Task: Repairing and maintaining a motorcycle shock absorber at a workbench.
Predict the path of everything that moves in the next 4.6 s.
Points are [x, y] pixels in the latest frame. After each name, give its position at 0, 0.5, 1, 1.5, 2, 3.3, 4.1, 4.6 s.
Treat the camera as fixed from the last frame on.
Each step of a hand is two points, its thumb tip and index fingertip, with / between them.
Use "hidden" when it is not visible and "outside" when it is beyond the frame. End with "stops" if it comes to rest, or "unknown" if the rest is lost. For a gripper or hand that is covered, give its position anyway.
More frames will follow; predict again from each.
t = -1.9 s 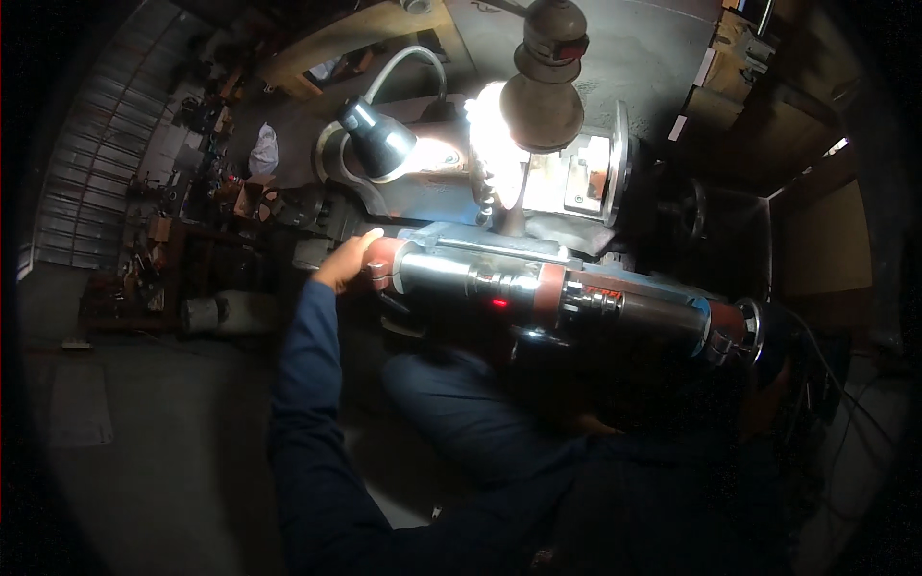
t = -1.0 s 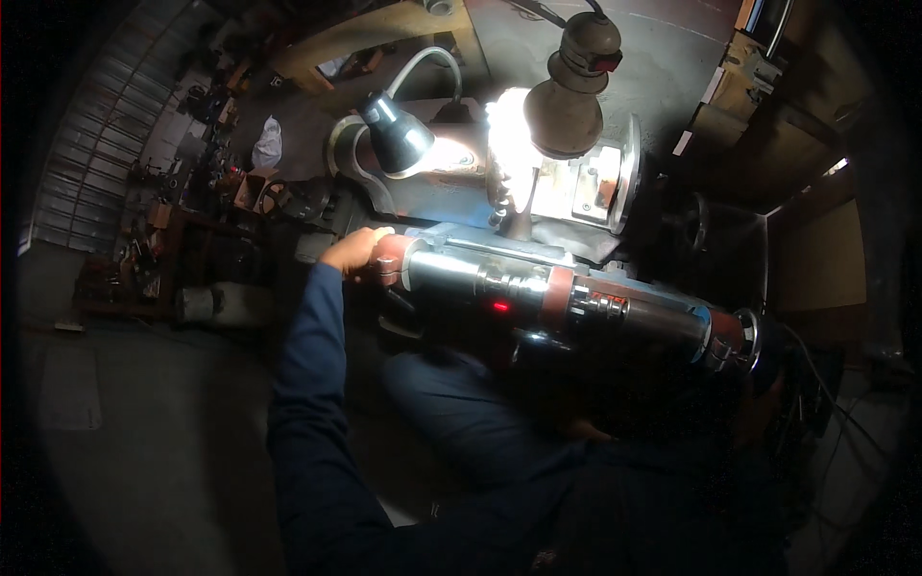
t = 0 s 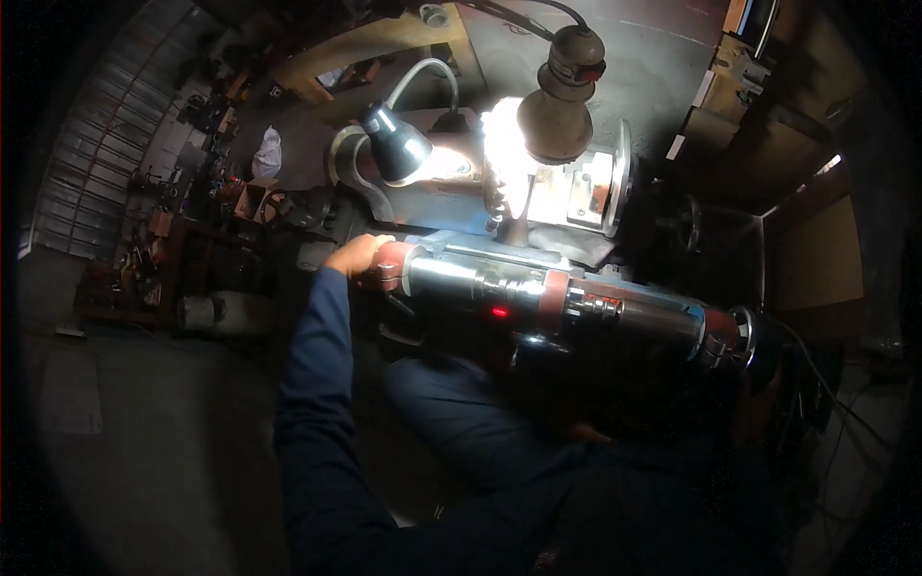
dark clamp lever: hidden hidden [411, 297] [391, 307] [420, 301] hidden [398, 299] hidden
left hand: [395, 250]/[397, 254] [394, 244]/[399, 244] [381, 247]/[393, 242] [354, 260]/[378, 247] [377, 259]/[374, 237] [378, 255]/[374, 234] [377, 255]/[379, 230] [379, 253]/[378, 228]

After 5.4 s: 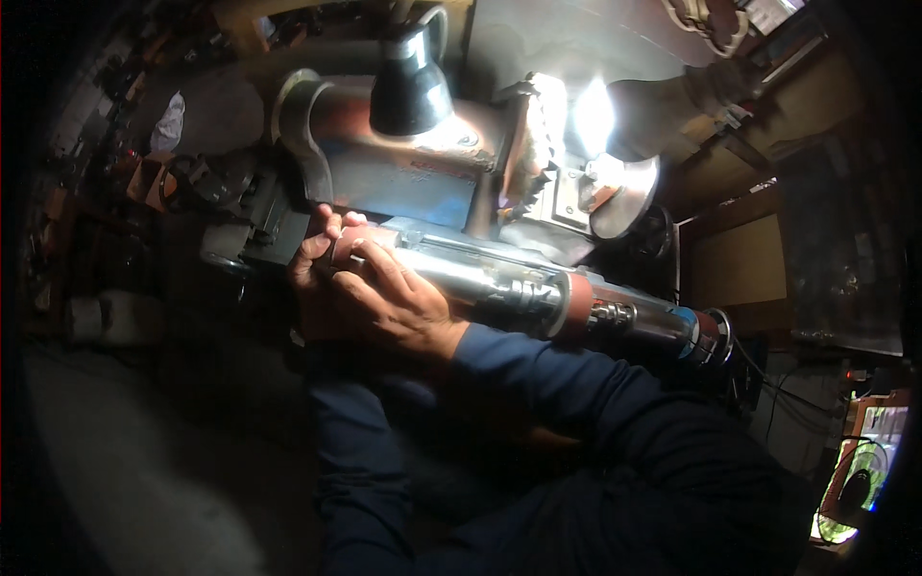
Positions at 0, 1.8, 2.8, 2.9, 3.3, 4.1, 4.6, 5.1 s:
steel shaft with red ring: [576, 307] [576, 307] [558, 300] [551, 305] [536, 305] [556, 306] [565, 303] [564, 304]
left hand: [324, 239]/[332, 211] [312, 241]/[320, 222] [511, 308]/[532, 279] [509, 305]/[528, 283] [496, 313]/[516, 286] [535, 301]/[534, 279] [548, 309]/[536, 281] [557, 303]/[533, 287]
right hand: [363, 310]/[346, 281] [411, 413]/[391, 383] [716, 337]/[723, 312] [714, 346]/[720, 319] [717, 340]/[722, 310] [723, 332]/[719, 307] [726, 314]/[719, 302] [729, 320]/[725, 305]

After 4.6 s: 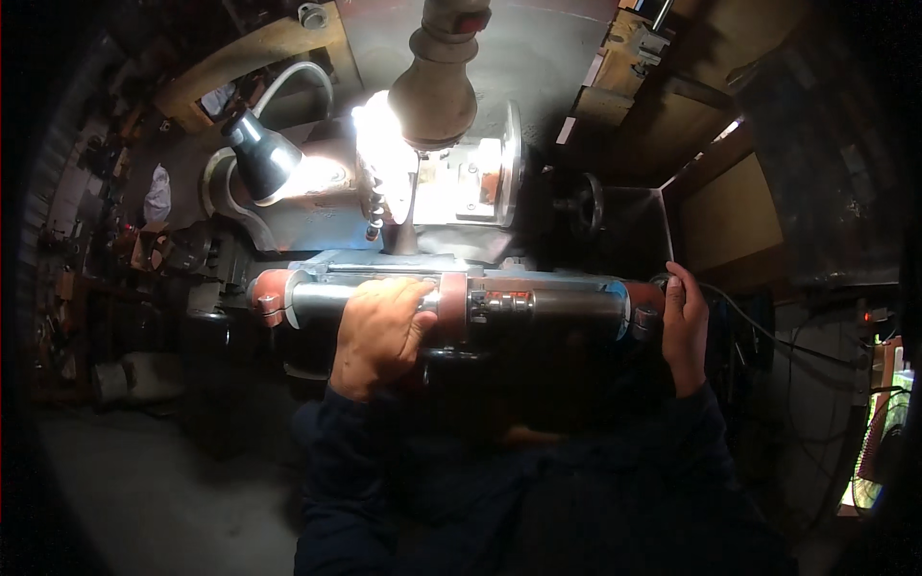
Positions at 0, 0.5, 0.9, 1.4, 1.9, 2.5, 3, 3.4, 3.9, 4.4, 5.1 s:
left hand: [435, 312]/[426, 287] [437, 306]/[423, 294] [423, 287]/[415, 293] [419, 288]/[416, 294] [420, 289]/[416, 294] [406, 310]/[403, 293] [342, 306]/[347, 288] [407, 336]/[403, 315] [490, 351]/[516, 322] [477, 346]/[499, 318] [391, 317]/[413, 314]
right hand: [677, 277]/[671, 264] [681, 284]/[678, 266] [682, 310]/[688, 282] [682, 301]/[682, 276] [683, 307]/[683, 280] [684, 317]/[690, 288] [682, 323]/[693, 295] [682, 326]/[696, 296] [684, 321]/[693, 291] [673, 326]/[692, 300] [682, 316]/[698, 289]

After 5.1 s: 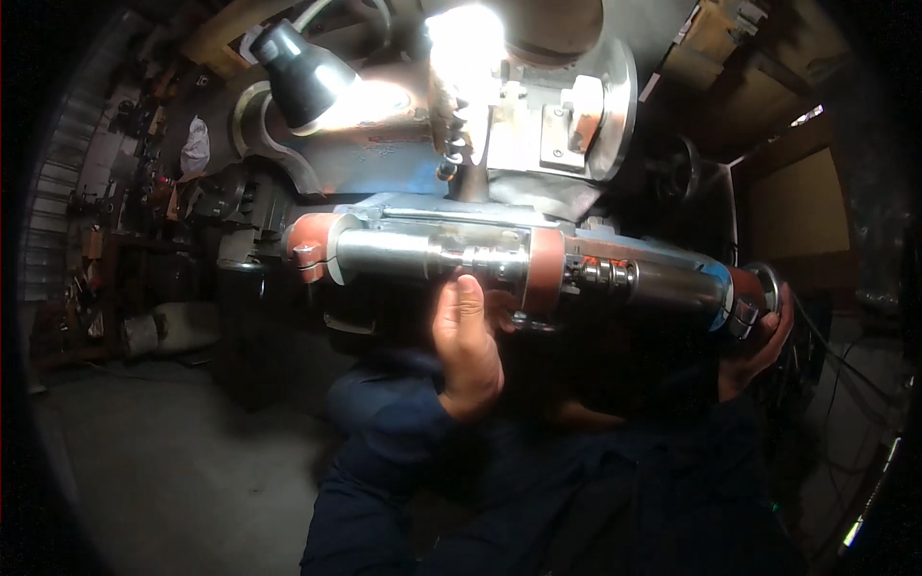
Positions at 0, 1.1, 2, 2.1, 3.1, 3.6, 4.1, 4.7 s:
left hand: [458, 277]/[484, 274] [455, 251]/[501, 258] [467, 238]/[503, 251] [468, 236]/[506, 251] [473, 271]/[469, 250] [482, 250]/[476, 245] [451, 309]/[416, 288] [514, 286]/[495, 238]
right hand: [771, 314]/[786, 287] [581, 284]/[578, 256] [582, 290]/[587, 277] [581, 289]/[588, 276] [570, 281]/[582, 271] [579, 288]/[584, 272] [773, 294]/[803, 253] [774, 296]/[767, 279]

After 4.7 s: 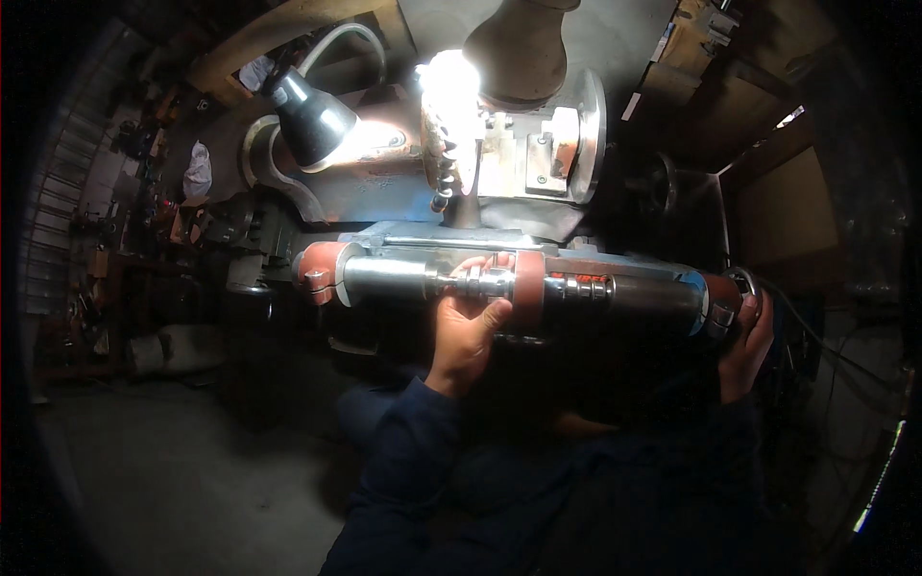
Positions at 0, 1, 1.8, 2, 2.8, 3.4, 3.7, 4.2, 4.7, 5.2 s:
chrome handwheel: [745, 292] [744, 294] [743, 291] [739, 288] [735, 278] [733, 276] [733, 275] [735, 278] [741, 285] [739, 287]
right hand: [754, 296]/[748, 281] [755, 301]/[749, 285] [754, 299]/[752, 279] [757, 288]/[754, 269] [740, 258]/[732, 265] [731, 260]/[723, 270] [731, 262]/[723, 272] [745, 243]/[741, 237] [758, 284]/[756, 264] [758, 283]/[754, 265]

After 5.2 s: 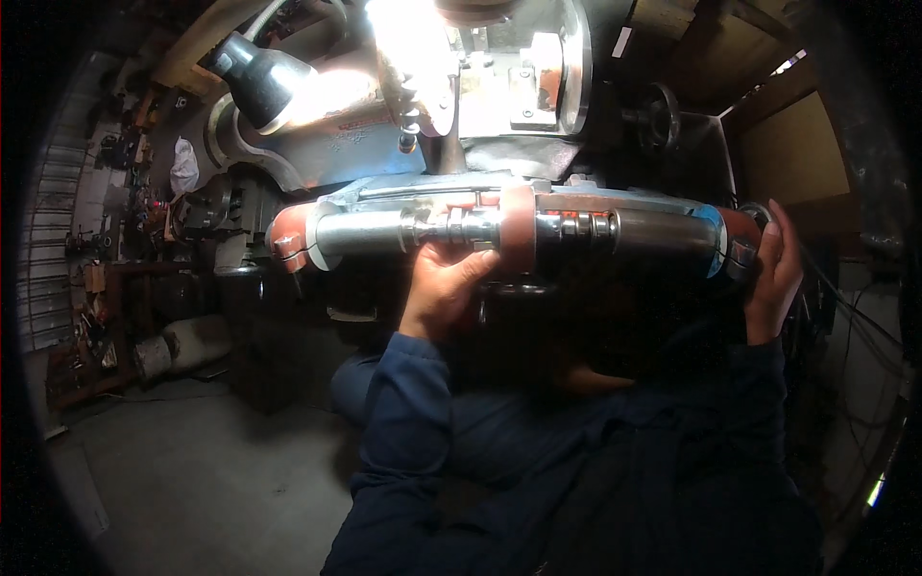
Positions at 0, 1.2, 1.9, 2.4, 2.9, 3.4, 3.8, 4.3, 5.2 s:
left hand: [492, 253]/[477, 203] [489, 256]/[467, 199] [486, 257]/[468, 205] [486, 258]/[468, 200] [494, 257]/[476, 201] [494, 259]/[477, 201] [472, 250]/[467, 195] [470, 210]/[477, 198] [469, 208]/[473, 196]

